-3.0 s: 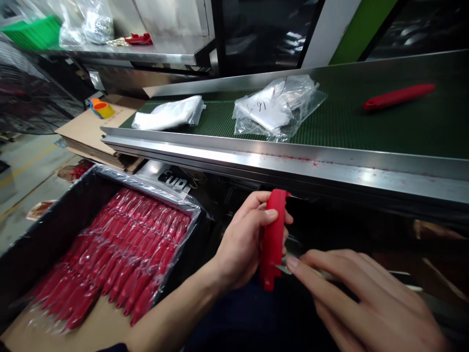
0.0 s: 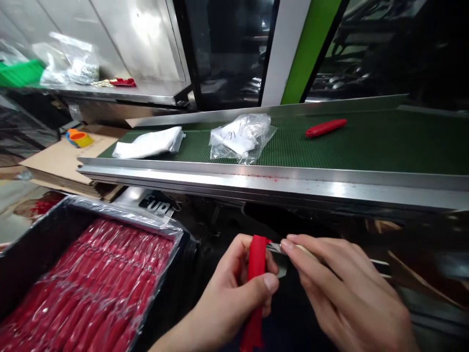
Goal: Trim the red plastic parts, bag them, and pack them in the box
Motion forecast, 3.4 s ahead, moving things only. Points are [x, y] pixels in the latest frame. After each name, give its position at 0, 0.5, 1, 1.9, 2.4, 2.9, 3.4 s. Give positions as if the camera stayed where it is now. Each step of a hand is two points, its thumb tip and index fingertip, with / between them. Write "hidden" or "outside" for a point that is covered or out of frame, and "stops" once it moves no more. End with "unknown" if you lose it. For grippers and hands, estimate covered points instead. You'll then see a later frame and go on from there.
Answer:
red plastic handle shell: [255, 291] [254, 292] [247, 319] [228, 317] [217, 315] [220, 323] [215, 321]
thin trimming knife: [308, 254] [315, 258] [319, 281] [267, 256] [251, 257] [254, 245] [260, 257]
left hand: [280, 275]/[269, 264] [283, 280]/[271, 269] [280, 306]/[268, 290] [239, 288]/[240, 275] [225, 284]/[230, 270] [224, 304]/[231, 286] [219, 286]/[227, 278]
right hand: [310, 269]/[286, 251] [310, 267]/[288, 250] [313, 289]/[291, 270] [263, 265]/[256, 243] [261, 271]/[238, 256] [264, 258]/[243, 243] [258, 274]/[233, 263]

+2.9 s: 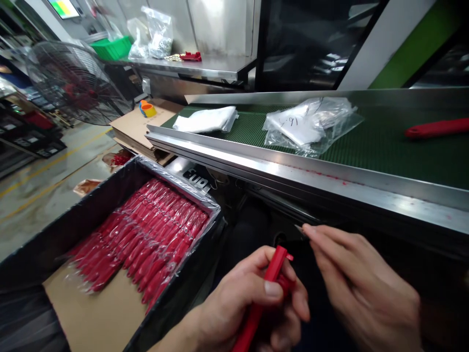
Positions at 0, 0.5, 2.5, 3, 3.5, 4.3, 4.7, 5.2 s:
red plastic handle shell: [262, 298] [258, 294] [402, 159] stops
red plastic handle shell: [440, 128] [440, 128] [440, 128] outside [358, 248] [296, 251] [298, 242] [300, 240]
thin trimming knife: [315, 242] [323, 257] hidden hidden hidden [362, 281] [360, 278] [354, 271]
left hand: [280, 285]/[285, 272] [275, 267]/[283, 263] outside/[444, 115] outside [315, 252]/[344, 221] [273, 260]/[260, 222] [268, 253]/[262, 220] [258, 237]/[265, 227]
right hand: [321, 259]/[306, 235] [311, 272]/[292, 251] unknown

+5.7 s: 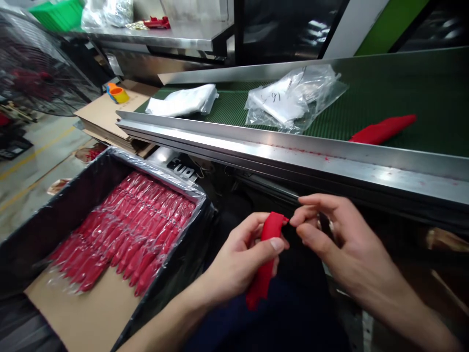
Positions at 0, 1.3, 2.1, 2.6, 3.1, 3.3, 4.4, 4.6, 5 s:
red plastic handle shell: [265, 259] [256, 273] [245, 241] [249, 251] [253, 267] [249, 267] [249, 284] [244, 280] [243, 281]
thin trimming knife: [324, 223] [311, 249] [292, 286] [305, 238] [301, 214] [303, 219] [318, 214] [298, 237] [296, 236]
left hand: [289, 244]/[288, 229] [260, 233]/[278, 227] [249, 204]/[261, 201] [280, 236]/[264, 222] [295, 270]/[274, 238] [285, 256]/[268, 236] [289, 275]/[276, 250] [272, 262]/[272, 238] [275, 264]/[276, 243]
right hand: [300, 227]/[297, 211] [310, 258]/[281, 242] [292, 299]/[260, 284] [274, 241]/[276, 204] [281, 217]/[276, 222] [299, 234]/[286, 213] [319, 231]/[308, 210] [306, 253]/[288, 236] [301, 252]/[281, 235]

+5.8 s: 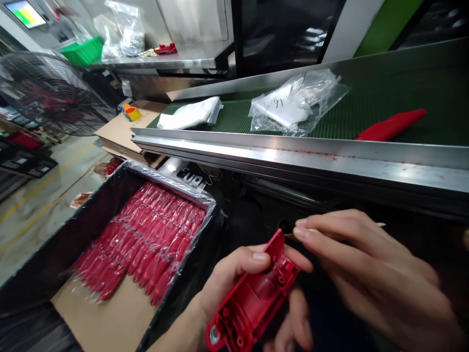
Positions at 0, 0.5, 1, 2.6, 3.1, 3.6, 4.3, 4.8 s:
red plastic handle shell: [254, 296] [253, 299] [248, 241] [228, 214] hidden hidden [276, 216] [306, 216]
thin trimming knife: [326, 233] [327, 230] [300, 263] outside outside stops
small clear plastic bag: hidden hidden hidden hidden [280, 113] [280, 110] [292, 185] [283, 193]
left hand: [261, 249]/[312, 263] [262, 254]/[313, 281] [235, 202]/[264, 197] [226, 192]/[227, 193] unknown
right hand: [319, 250]/[294, 236] [317, 249]/[292, 241] [306, 278]/[279, 268] [444, 112]/[425, 116] [275, 120]/[278, 117] [286, 100]/[292, 116] [288, 225]/[280, 218] [350, 253]/[341, 242]

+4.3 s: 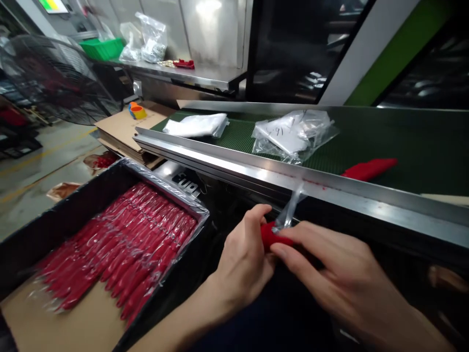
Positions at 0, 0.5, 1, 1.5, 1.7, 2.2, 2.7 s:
red plastic handle shell: [273, 237] [298, 239] [309, 243] [310, 253] [285, 263] [273, 258] [267, 263]
small clear plastic bag: [289, 210] [279, 215] [283, 223] [260, 238] [260, 235] [249, 231] [251, 230]
left hand: [266, 246]/[269, 209] [251, 228]/[257, 226] [256, 233]/[260, 230] [250, 234]/[249, 235] stops
right hand: [284, 247]/[277, 239] [334, 280]/[327, 268] [350, 265]/[337, 268] [337, 303]/[335, 287] [312, 310]/[302, 299] [303, 293]/[292, 284] [304, 301]/[281, 287]

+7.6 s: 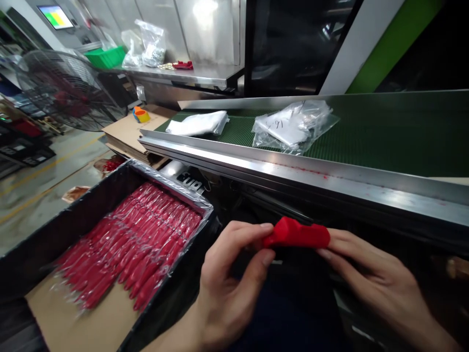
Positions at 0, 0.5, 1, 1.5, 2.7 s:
red plastic handle shell: [295, 235] [295, 234] [276, 224] [263, 216] hidden
left hand: [264, 256]/[271, 229] [256, 230]/[253, 223] [241, 222]/[239, 214] [231, 225]/[229, 207] unknown
right hand: [325, 256]/[315, 242] [334, 244]/[321, 253] [325, 228]/[303, 238] [297, 234]/[286, 231] [295, 115]/[301, 123]

